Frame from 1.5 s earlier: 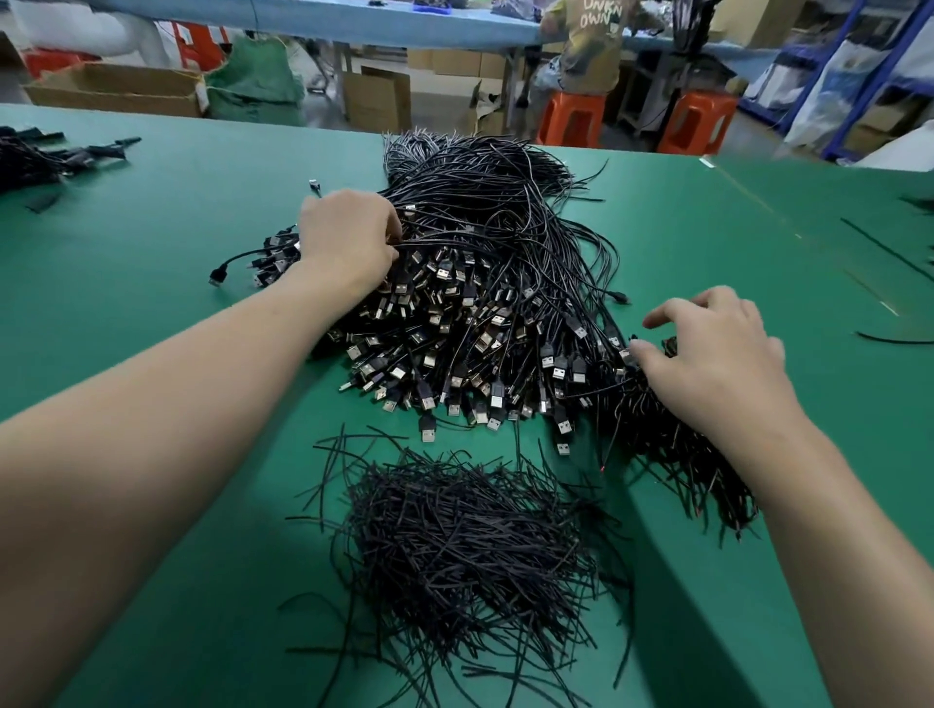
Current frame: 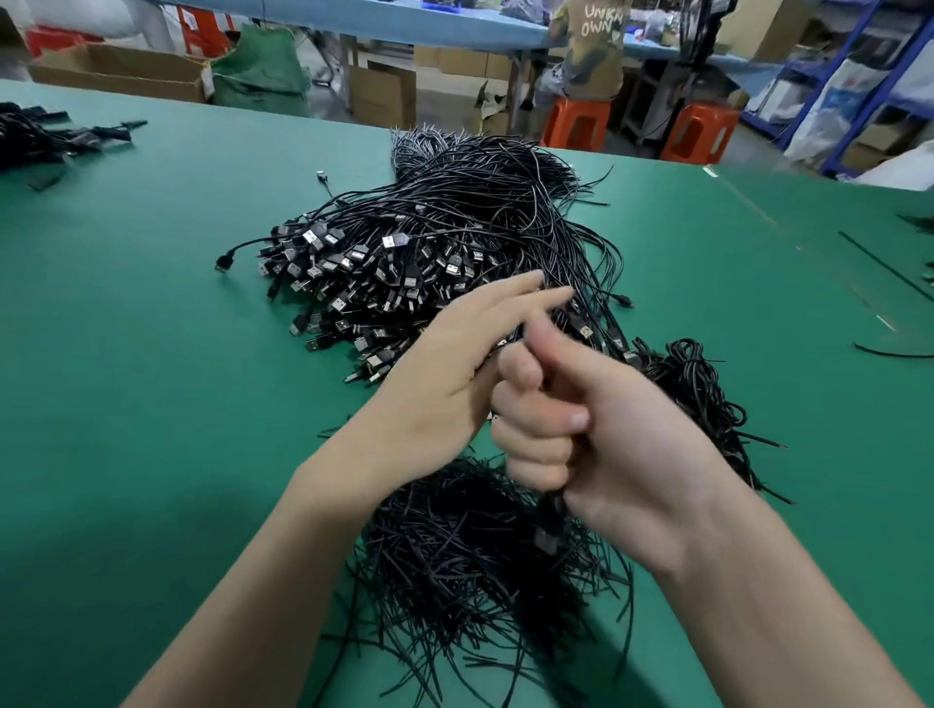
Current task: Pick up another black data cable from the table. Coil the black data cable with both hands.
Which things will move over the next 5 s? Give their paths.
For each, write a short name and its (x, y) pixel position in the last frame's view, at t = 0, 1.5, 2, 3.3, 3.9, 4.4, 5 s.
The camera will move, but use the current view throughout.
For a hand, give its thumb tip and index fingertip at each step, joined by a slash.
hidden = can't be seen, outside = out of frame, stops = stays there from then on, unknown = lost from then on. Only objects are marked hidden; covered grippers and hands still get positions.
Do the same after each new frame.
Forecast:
black USB data cable: (552, 504) (642, 344) (563, 412) (543, 407) (541, 444) (559, 462) (548, 446)
left hand: (501, 359)/(547, 318) (567, 398)/(573, 442) (541, 334)/(557, 368) (524, 389)/(528, 303) (533, 401)/(528, 405) (542, 418)/(553, 412) (537, 387)/(550, 397)
right hand: (520, 312)/(528, 378) (632, 281)/(577, 268) (526, 397)/(464, 434) (509, 410)/(486, 458) (508, 425)/(471, 466) (535, 437)/(502, 478) (539, 408)/(518, 428)

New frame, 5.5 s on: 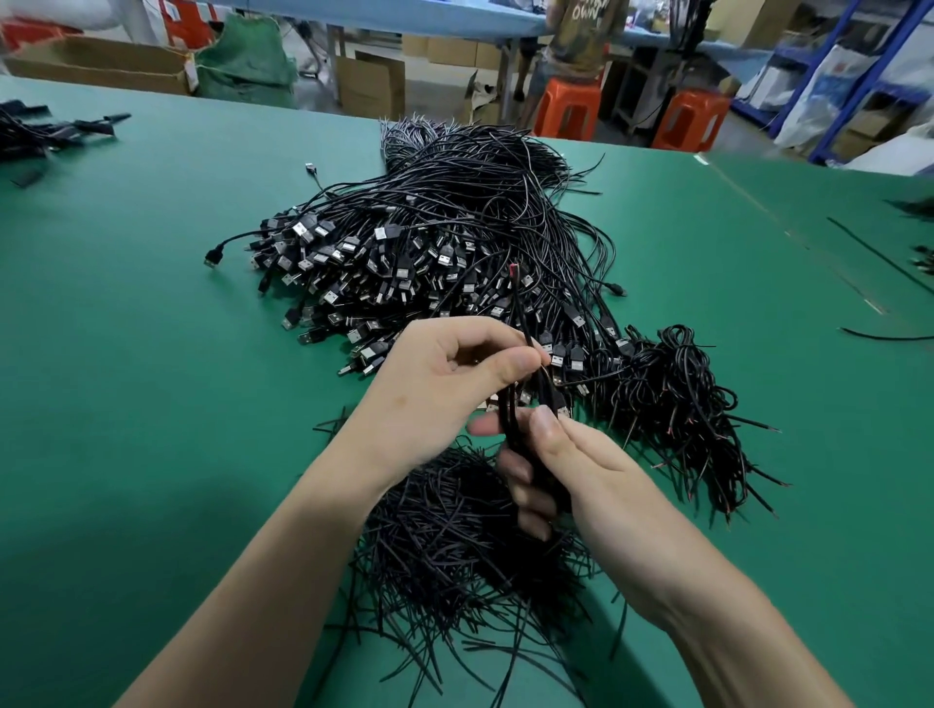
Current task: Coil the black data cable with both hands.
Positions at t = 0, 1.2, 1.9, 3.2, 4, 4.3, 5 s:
black USB data cable: (530, 423) (553, 374) (561, 366) (572, 372) (572, 377) (573, 380) (534, 392)
black twist tie: hidden hidden hidden hidden (471, 485) (479, 416) (512, 374)
left hand: (533, 355)/(543, 364) (551, 377)/(571, 355) (529, 348)/(546, 395) (479, 484)/(469, 473) (477, 459)/(445, 459) (477, 406)/(455, 426) (529, 367)/(528, 379)
right hand: (530, 406)/(481, 444) (568, 375)/(482, 433) (537, 356)/(528, 411) (567, 387)/(566, 444) (560, 391)/(565, 450) (559, 393)/(557, 451) (528, 395)/(523, 455)

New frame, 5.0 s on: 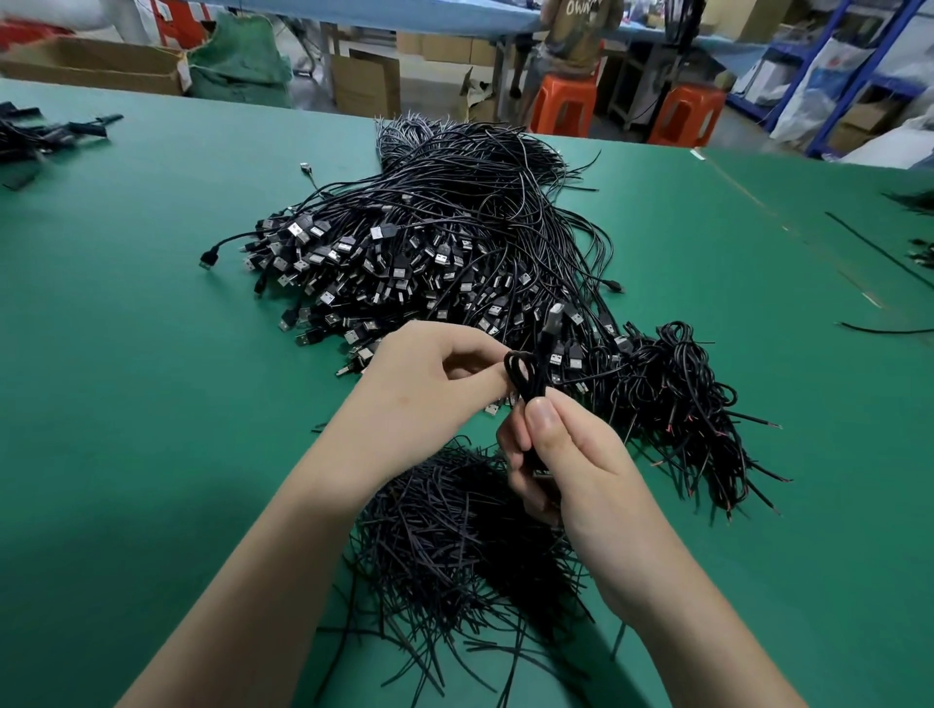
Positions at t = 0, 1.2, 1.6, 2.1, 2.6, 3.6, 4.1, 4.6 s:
black USB data cable: (533, 391) (594, 378) (604, 370) (594, 369) (594, 374) (572, 380) (548, 384) (571, 397)
black twist tie: (511, 374) (557, 375) (586, 385) (577, 383) (576, 392) (580, 383) (574, 390) (582, 394)
left hand: (528, 367)/(527, 379) (541, 368)/(537, 364) (569, 386)/(587, 382) (565, 383)/(580, 356) (565, 402)/(585, 335) (568, 393)/(584, 362) (560, 395)/(568, 369) (575, 413)/(582, 373)
right hand: (527, 395)/(522, 456) (588, 395)/(560, 432) (596, 384)/(579, 434) (584, 384)/(566, 427) (585, 378)/(569, 440) (570, 401)/(554, 439) (560, 406)/(573, 409) (595, 376)/(604, 402)

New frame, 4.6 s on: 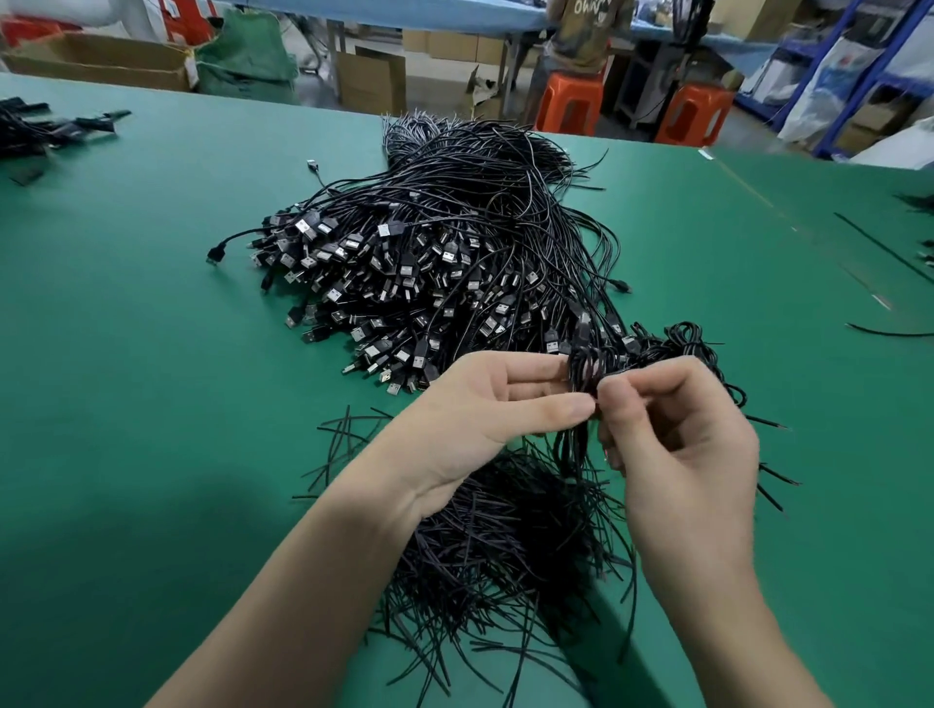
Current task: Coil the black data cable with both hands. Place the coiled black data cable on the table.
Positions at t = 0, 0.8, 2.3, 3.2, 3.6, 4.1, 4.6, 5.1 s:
black USB data cable: (581, 397) (590, 361) (590, 415) (590, 411) (577, 412) (610, 365) (691, 322) (696, 342)
black USB data cable: hidden hidden hidden hidden hidden hidden (423, 326) (581, 360)
left hand: (585, 413)/(591, 373) (586, 401)/(583, 367) (557, 402)/(604, 379) (558, 384)/(583, 372) (552, 383)/(585, 396) (535, 370)/(553, 346) (443, 322)/(424, 316) (584, 413)/(582, 391)
right hand: (606, 377)/(615, 403) (598, 359)/(607, 379) (582, 381)/(600, 388) (583, 376)/(593, 383) (584, 393)/(582, 388) (605, 342)/(602, 363) (677, 323)/(703, 321) (566, 305)/(515, 368)

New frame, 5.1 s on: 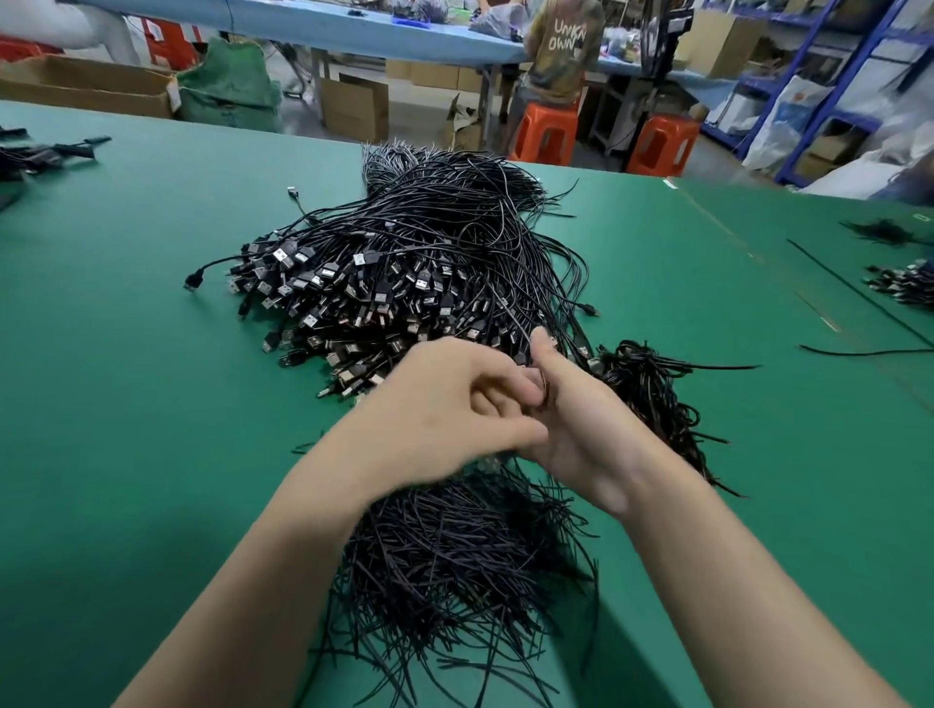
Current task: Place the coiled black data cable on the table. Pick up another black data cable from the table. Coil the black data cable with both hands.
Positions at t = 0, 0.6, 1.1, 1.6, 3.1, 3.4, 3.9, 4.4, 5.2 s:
black USB data cable: (537, 385) (550, 430) (567, 425) (523, 425) (559, 399) (521, 414) (526, 426) (502, 429) (524, 410)
left hand: (540, 434)/(539, 414) (474, 383)/(494, 384) (544, 408)/(566, 420) (505, 345)/(497, 370) (536, 408)/(525, 418) (513, 406)/(495, 407) (511, 399)/(528, 402) (502, 374)/(500, 386) (526, 393)/(567, 381)
right hand: (525, 333)/(476, 393) (502, 362)/(508, 431) (578, 305)/(536, 311) (523, 363)/(514, 462) (554, 376)/(540, 425) (511, 421)/(484, 462) (514, 422)/(481, 457) (516, 408)/(510, 438) (511, 411)/(521, 472)

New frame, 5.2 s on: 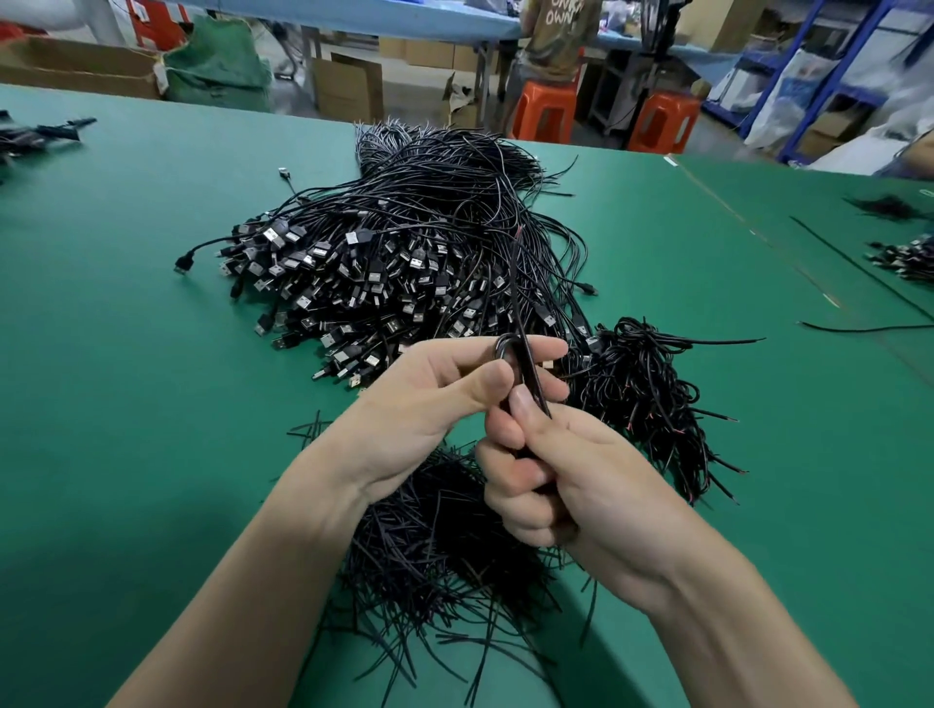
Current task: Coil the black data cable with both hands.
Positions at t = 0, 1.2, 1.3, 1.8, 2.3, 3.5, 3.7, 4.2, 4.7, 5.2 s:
black USB data cable: (521, 382) (430, 470) (428, 470) (501, 370) (527, 382) (537, 362) (545, 362) (541, 374) (530, 371) (554, 364)
black twist tie: hidden hidden hidden hidden hidden hidden hidden (420, 503) (513, 388) (535, 372)
left hand: (522, 364)/(564, 354) (444, 419)/(434, 473) (468, 429)/(439, 479) (502, 351)/(508, 406) (529, 367)/(483, 387) (519, 377)/(513, 384) (475, 480)/(407, 493) (411, 480)/(392, 484) (501, 393)/(510, 391) (530, 386)/(546, 364)
right hand: (507, 384)/(518, 446) (468, 456)/(493, 458) (472, 446)/(490, 449) (534, 356)/(505, 376) (538, 364)/(494, 360) (546, 374)/(538, 430) (550, 376)/(545, 426) (546, 386)/(539, 436) (532, 383)/(528, 435) (561, 368)/(546, 420)

